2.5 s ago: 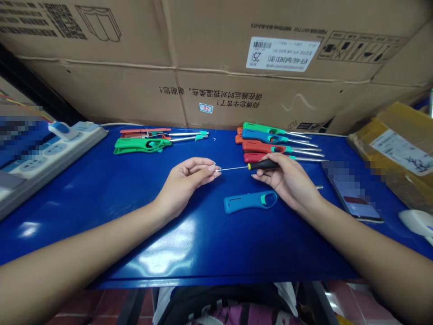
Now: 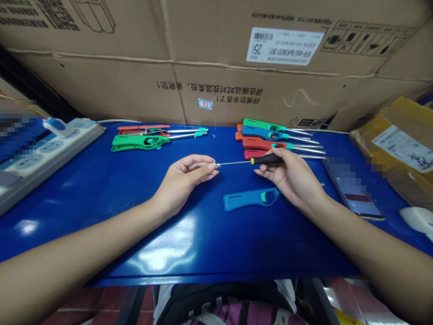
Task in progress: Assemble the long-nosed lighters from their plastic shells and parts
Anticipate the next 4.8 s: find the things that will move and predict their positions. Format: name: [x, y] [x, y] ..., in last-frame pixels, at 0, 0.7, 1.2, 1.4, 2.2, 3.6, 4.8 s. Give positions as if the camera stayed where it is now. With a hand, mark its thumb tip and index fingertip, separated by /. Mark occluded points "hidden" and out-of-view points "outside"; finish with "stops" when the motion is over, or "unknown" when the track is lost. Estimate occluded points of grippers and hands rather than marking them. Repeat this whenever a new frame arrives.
black and yellow screwdriver: [258, 161] [258, 161] [258, 161] [258, 161] [275, 138] [279, 161] [282, 159]
tiny metal screw: [218, 164] [218, 165] [217, 164] [217, 165] hidden [231, 190] [230, 188]
left hand: [218, 165]/[213, 161] [219, 166]/[214, 162] [218, 166]/[212, 162] [218, 166]/[213, 162] [225, 177]/[220, 186] [233, 194]/[234, 196] [233, 191]/[232, 192]
right hand: [270, 149]/[270, 153] [269, 151]/[269, 154] [272, 142]/[266, 157] [270, 142]/[265, 157] [285, 135]/[296, 129] [283, 144]/[292, 137] [291, 140]/[300, 132]

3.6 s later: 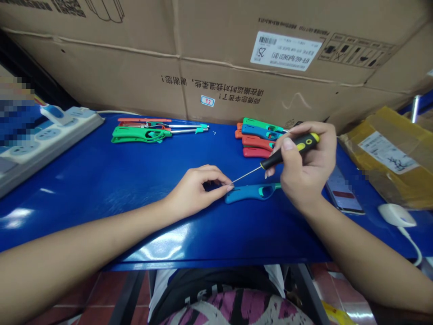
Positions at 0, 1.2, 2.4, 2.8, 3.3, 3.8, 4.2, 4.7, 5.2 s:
black and yellow screwdriver: [279, 156] [281, 155] [276, 151] [272, 157] [269, 161] [269, 162] [264, 165] [246, 163] [245, 163]
tiny metal screw: [231, 183] [231, 181] [231, 182] [231, 193] hidden hidden hidden hidden hidden
left hand: [233, 187]/[234, 189] [234, 184]/[233, 185] [233, 187]/[233, 184] [234, 208]/[241, 185] [233, 205]/[240, 187] stops
right hand: [283, 140]/[291, 135] [290, 137]/[298, 131] [277, 146]/[290, 124] [261, 157]/[275, 130] [255, 164]/[268, 136] [255, 170]/[267, 140] [249, 172]/[259, 140] [227, 173]/[229, 166] [235, 171]/[225, 167]

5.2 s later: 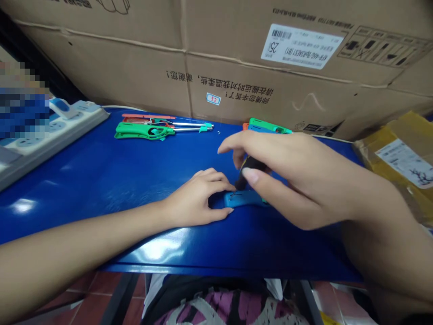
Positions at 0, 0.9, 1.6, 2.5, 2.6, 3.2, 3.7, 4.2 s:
black and yellow screwdriver: [248, 170] [251, 171] [248, 170] [239, 167] [236, 172] [244, 168] [251, 172] [248, 169]
blue long-nosed lighter: [249, 198] [250, 197] [236, 198] [247, 195] [246, 195] [244, 197] [244, 199] [241, 197]
right hand: [236, 179]/[226, 172] [250, 176]/[230, 167] [226, 179]/[223, 170] [234, 169]/[225, 157] [237, 169]/[222, 160] [227, 179]/[230, 165] [230, 177]/[215, 158] [233, 171]/[215, 151]

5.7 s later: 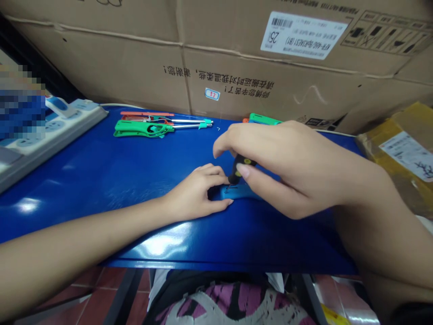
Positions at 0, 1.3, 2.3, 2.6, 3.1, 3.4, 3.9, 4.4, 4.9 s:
black and yellow screwdriver: [240, 166] [239, 166] [242, 162] [243, 162] [237, 158] [237, 166] [242, 173] [278, 140] [256, 181]
blue long-nosed lighter: [242, 191] [236, 192] [236, 192] [241, 191] [245, 191] [240, 190] [226, 192] [248, 191] [243, 183]
left hand: [232, 201]/[234, 189] [232, 200]/[233, 189] [233, 199]/[233, 189] [232, 199]/[232, 189] [233, 199]/[230, 189] [233, 200]/[235, 187] [233, 201]/[230, 192] [233, 200]/[236, 185] [229, 190]/[232, 174]
right hand: [236, 171]/[221, 163] [235, 177]/[224, 167] [233, 174]/[237, 161] [236, 175]/[249, 167] [224, 176]/[229, 162] [236, 175]/[223, 168] [238, 185]/[242, 172] [244, 159]/[239, 147] [248, 188]/[244, 177]

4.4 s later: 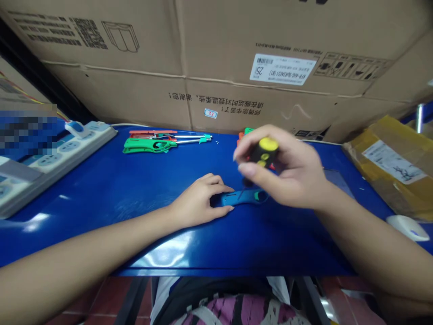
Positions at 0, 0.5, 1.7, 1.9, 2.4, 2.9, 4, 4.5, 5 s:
black and yellow screwdriver: [262, 157] [253, 189] [280, 151] [275, 152] [249, 170] [251, 168] [246, 172] stops
blue long-nosed lighter: [245, 197] [240, 190] [269, 144] [276, 144] stops
open red lighter: [156, 134] [156, 134] [160, 136] [168, 144] [174, 147] [169, 145] stops
green lighter body shell: [149, 147] [149, 147] [133, 149] [142, 158] [194, 174] [193, 173] [211, 199] [232, 196] [234, 189]
green lighter cover shell: [148, 144] [148, 144] [133, 145] [142, 155] [194, 171] [193, 170] [211, 194] [230, 195] [232, 189]
teal lighter trigger: hidden hidden hidden hidden hidden hidden [213, 200] [242, 198] [245, 192]
left hand: [233, 207]/[236, 193] [229, 198]/[231, 183] [171, 154]/[178, 153] [184, 163]/[189, 164] [198, 160]/[196, 156] [202, 184]/[197, 167] [205, 210]/[213, 186] [220, 203]/[224, 186] [226, 192]/[225, 183]
right hand: [239, 171]/[235, 162] [246, 195]/[243, 185] [275, 151]/[268, 140] [275, 160]/[268, 147] [256, 176]/[245, 169] [258, 172]/[251, 166] [243, 203]/[248, 194] [269, 199]/[259, 193] [263, 203]/[242, 185]

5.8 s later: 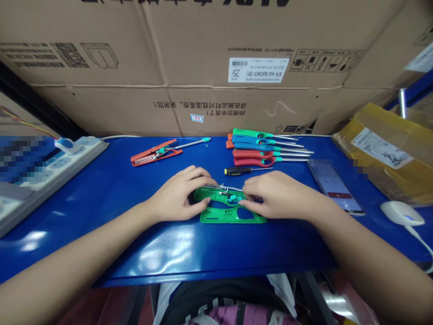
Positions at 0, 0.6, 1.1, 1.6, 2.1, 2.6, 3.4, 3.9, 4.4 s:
green lighter body shell: [220, 196] [216, 193] [219, 198] [219, 197] [219, 197] [221, 193] [225, 184] [221, 182] [221, 182]
lighter fuel tank with metal nozzle: [220, 188] [224, 189] [219, 190] [216, 185] [217, 186] [219, 190] [214, 181] [212, 192] [212, 192]
teal lighter trigger: [233, 199] [234, 200] [236, 207] [236, 207] [236, 207] [236, 207] [235, 205] [232, 202] [232, 201]
left hand: [210, 199]/[218, 187] [215, 196]/[218, 187] [214, 200]/[218, 188] [214, 188]/[211, 186] [213, 191]/[217, 187] [214, 197]/[218, 186] [211, 186]/[214, 183] [214, 194]/[215, 191] [214, 196]/[216, 192]
right hand: [244, 202]/[255, 204] [235, 197]/[238, 197] [237, 188]/[238, 188] [236, 190]/[235, 185] [230, 189]/[233, 192] [239, 190]/[239, 186] [242, 201]/[243, 199] [238, 204]/[236, 203] [235, 196]/[235, 194]

